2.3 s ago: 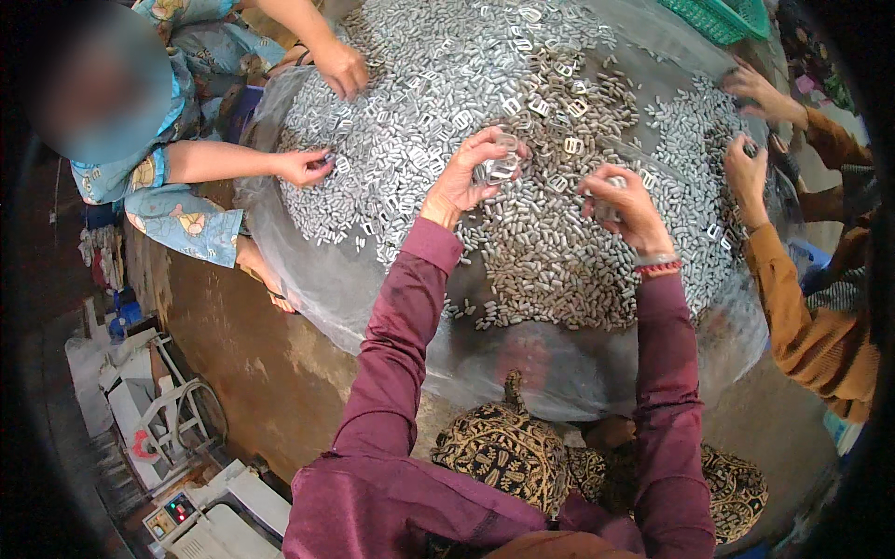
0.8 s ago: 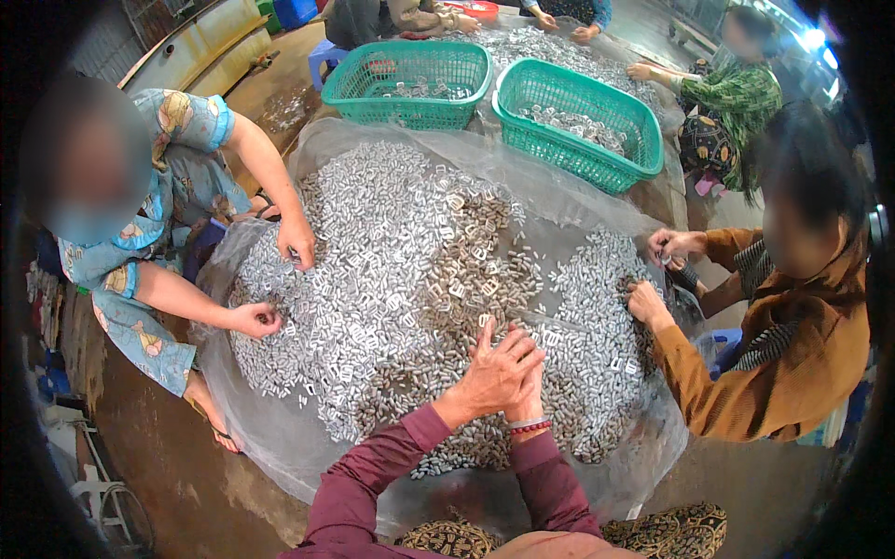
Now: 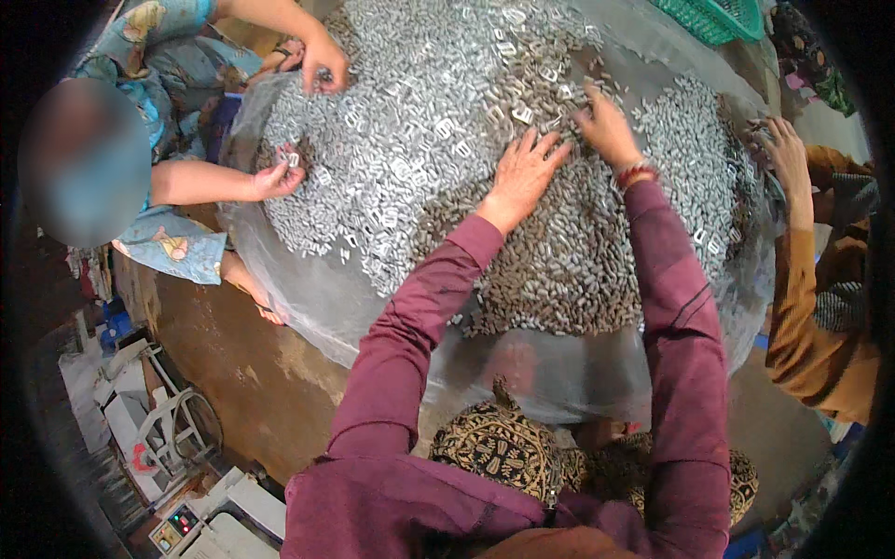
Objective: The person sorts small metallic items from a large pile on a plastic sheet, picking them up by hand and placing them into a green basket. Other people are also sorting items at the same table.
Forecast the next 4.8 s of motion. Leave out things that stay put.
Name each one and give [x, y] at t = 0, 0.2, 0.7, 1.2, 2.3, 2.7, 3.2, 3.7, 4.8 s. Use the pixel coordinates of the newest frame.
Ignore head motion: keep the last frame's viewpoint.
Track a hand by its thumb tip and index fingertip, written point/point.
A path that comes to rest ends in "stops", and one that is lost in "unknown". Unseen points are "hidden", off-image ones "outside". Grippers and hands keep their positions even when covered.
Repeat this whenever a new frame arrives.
handful of metal buckles: hidden hidden hidden [497, 210] [497, 175] [469, 165] hidden hidden hidden
handful of metal buckles: hidden hidden hidden hidden hidden [601, 214] [546, 202] [609, 211] hidden
left hand: [534, 175]/[564, 147] [540, 173]/[557, 159] [521, 253]/[532, 234] [502, 219]/[503, 203] [515, 181]/[509, 176] [475, 146]/[488, 146] [501, 197]/[501, 189] [522, 152]/[527, 144] [544, 219]/[528, 211]
right hand: [574, 111]/[584, 81] [569, 164]/[569, 136] [607, 226]/[591, 191] [554, 237]/[558, 232] [562, 225]/[574, 219] [599, 188]/[597, 190] [538, 203]/[545, 197] [591, 191]/[587, 181] [604, 232]/[609, 212]

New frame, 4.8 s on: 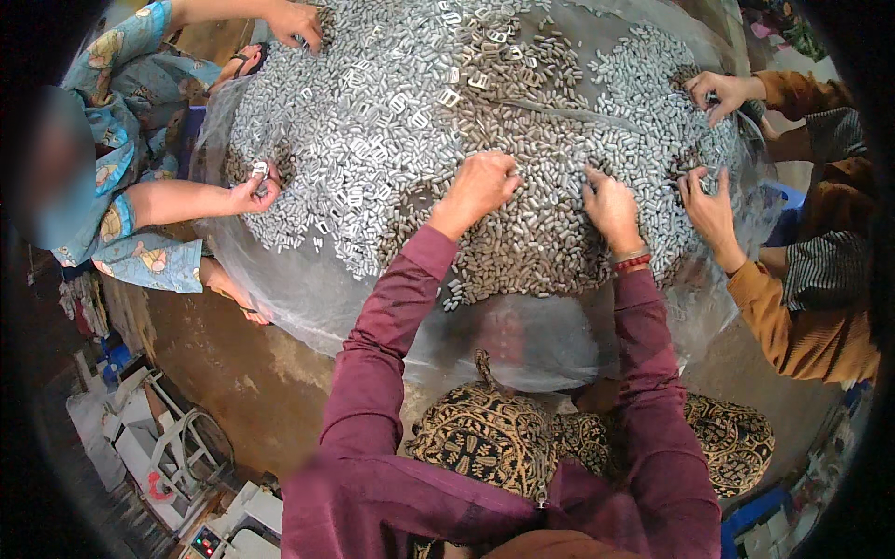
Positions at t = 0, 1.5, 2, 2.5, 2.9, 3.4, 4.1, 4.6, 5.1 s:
handful of metal buckles: hidden [558, 186] [539, 168] outside hidden hidden hidden hidden hidden
handful of metal buckles: hidden hidden hidden hidden hidden hidden [473, 181] [447, 195] hidden
left hand: [518, 179]/[501, 172] [529, 197]/[526, 174] [353, 219]/[323, 210] [404, 208]/[365, 209] [484, 191]/[478, 163] [486, 200]/[474, 192] [486, 172]/[490, 175] [452, 196]/[447, 178] [444, 234]/[427, 227]
right hand: [583, 188]/[586, 169] [558, 172]/[532, 160] [564, 143]/[540, 128] outside [536, 56]/[524, 38] [538, 197]/[532, 183] [545, 194]/[550, 187] [543, 185]/[537, 156] [560, 171]/[555, 158]

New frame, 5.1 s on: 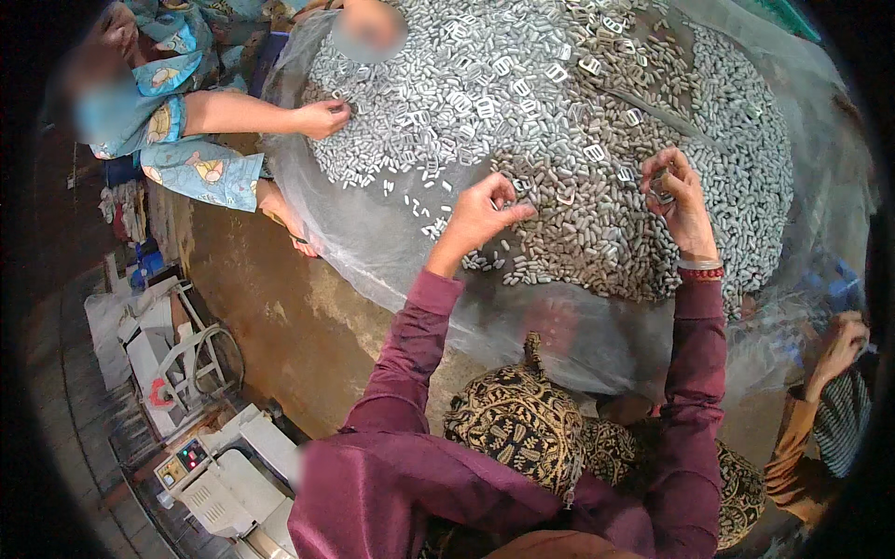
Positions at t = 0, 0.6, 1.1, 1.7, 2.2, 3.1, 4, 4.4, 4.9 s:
handful of metal buckles: hidden hidden [509, 180] [509, 199] [484, 189] hidden hidden hidden hidden
handful of metal buckles: [660, 187] [655, 194] hidden hidden [667, 192] hidden [705, 202] [672, 187] [637, 192]
left hand: [526, 207]/[510, 195] [485, 147]/[491, 172] [506, 176]/[493, 180] [520, 208]/[501, 195] [498, 172]/[494, 165] [522, 191]/[519, 176] [585, 126]/[573, 112] [582, 123]/[570, 108] [585, 150]/[583, 141]
right hand: [656, 176]/[654, 162] [655, 175]/[658, 179] [578, 198]/[577, 182] [638, 173]/[644, 180] [677, 166]/[659, 164] [626, 141]/[626, 126] [730, 174]/[697, 157] [682, 154]/[654, 149] [636, 158]/[620, 153]

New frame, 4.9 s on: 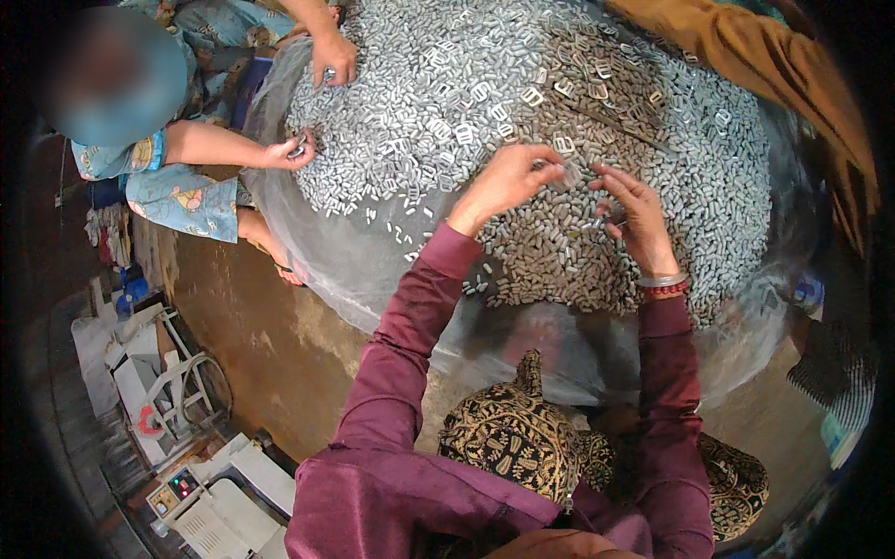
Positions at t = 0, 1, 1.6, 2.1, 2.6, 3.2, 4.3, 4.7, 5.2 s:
handful of metal buckles: [613, 210] [601, 220] [609, 207] [600, 212] [605, 220] [621, 215] [600, 216] [587, 216] [620, 217]
left hand: [560, 173]/[558, 164] [568, 200]/[566, 183] [560, 211]/[548, 200] [576, 201]/[580, 176] [574, 215]/[582, 202] [570, 218]/[559, 182] [568, 186]/[578, 171] [557, 185]/[565, 180] [541, 174]/[554, 184]
right hand: [609, 177]/[594, 173] [596, 189]/[586, 191] [580, 211]/[581, 184] [598, 185]/[590, 183] [599, 201]/[591, 199] [607, 192]/[604, 165] [598, 194]/[592, 176] [591, 187]/[584, 180] [616, 195]/[609, 187]

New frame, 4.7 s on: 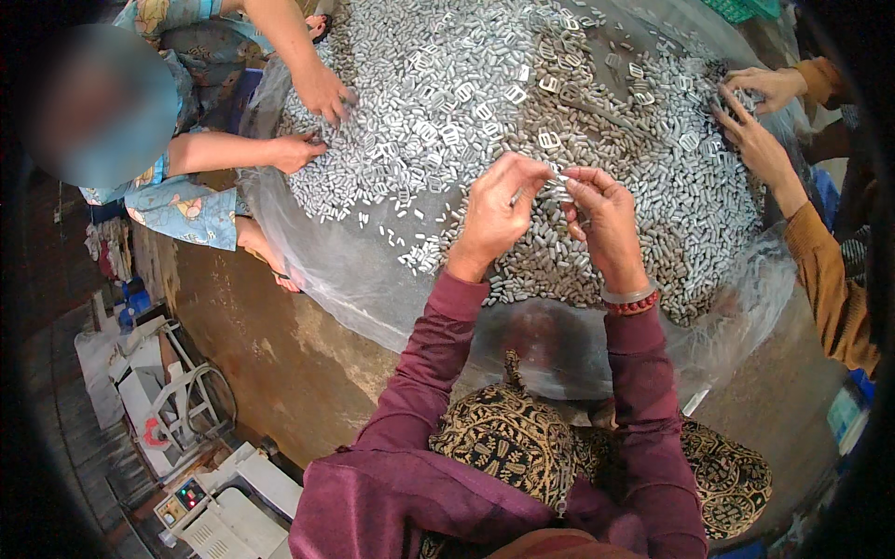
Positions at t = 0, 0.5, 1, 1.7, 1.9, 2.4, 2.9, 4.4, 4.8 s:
handful of metal buckles: hidden [527, 204] [512, 204] [490, 205] [484, 170] [455, 176] [429, 182] [438, 158] [470, 183]
handful of metal buckles: [575, 210] [608, 210] [603, 219] [612, 213] [606, 214] [604, 185] [601, 160] hidden [630, 215]
left hand: [542, 179]/[549, 175] [526, 170]/[540, 180] [572, 185]/[573, 175] [518, 201]/[529, 201] [482, 135]/[496, 146] [557, 169]/[546, 155] [428, 168]/[435, 176] [459, 161]/[459, 143] [476, 181]/[473, 180]
right hand: [577, 181]/[570, 173] [603, 187]/[596, 180] [594, 192]/[586, 184] [605, 178]/[593, 175] [590, 178]/[589, 183] [570, 216]/[577, 216] [584, 134]/[582, 137] [564, 197]/[559, 183] [608, 195]/[597, 195]

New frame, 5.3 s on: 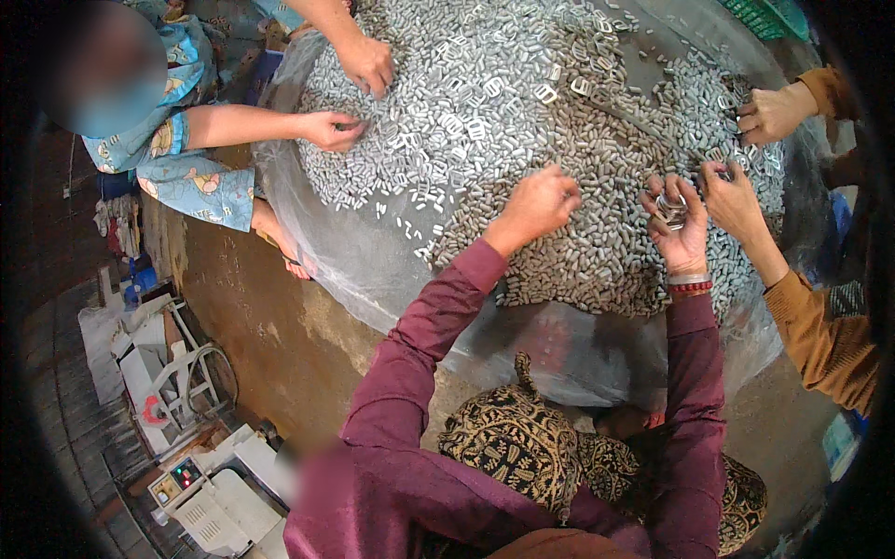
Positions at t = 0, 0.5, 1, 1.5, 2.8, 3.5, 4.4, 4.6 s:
handful of metal buckles: [671, 211] [615, 204] [601, 192] hidden hidden hidden hidden hidden
handful of metal buckles: hidden hidden hidden hidden [646, 195] [664, 204] [623, 211] [628, 205]
left hand: [576, 204]/[573, 195] [605, 179]/[604, 158] [565, 194]/[570, 180] [540, 203]/[558, 191] [561, 176]/[564, 152] [565, 202]/[559, 181] [581, 212]/[588, 195] [585, 229]/[582, 209]
right hand: [682, 182]/[670, 195] [632, 182]/[608, 173] [627, 165]/[598, 157] outside/[708, 0] [651, 189]/[632, 179] [665, 176]/[642, 162] [616, 212]/[621, 196] [628, 201]/[633, 198]

